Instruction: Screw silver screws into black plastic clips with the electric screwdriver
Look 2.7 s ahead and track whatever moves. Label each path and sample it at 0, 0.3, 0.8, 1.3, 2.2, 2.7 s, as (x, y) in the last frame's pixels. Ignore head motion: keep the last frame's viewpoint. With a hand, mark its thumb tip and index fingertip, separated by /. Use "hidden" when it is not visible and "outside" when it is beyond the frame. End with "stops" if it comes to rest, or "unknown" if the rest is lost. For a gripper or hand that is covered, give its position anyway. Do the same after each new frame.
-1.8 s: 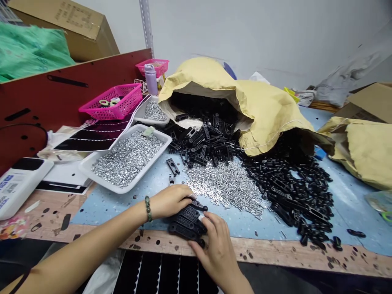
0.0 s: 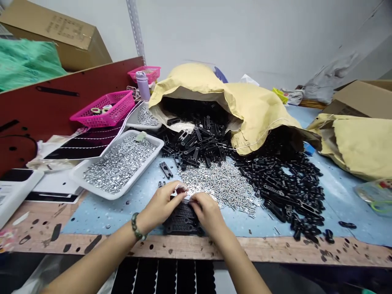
left hand: (186, 191)/(188, 191) (182, 204)/(184, 205) (187, 207)/(189, 215) (186, 206)/(190, 213) (215, 174)/(218, 176) (188, 197)/(190, 197)
right hand: (193, 200)/(191, 204) (190, 203)/(186, 204) (227, 183)/(226, 188) (235, 184)/(232, 181) (196, 216)/(190, 219) (196, 213)/(192, 211)

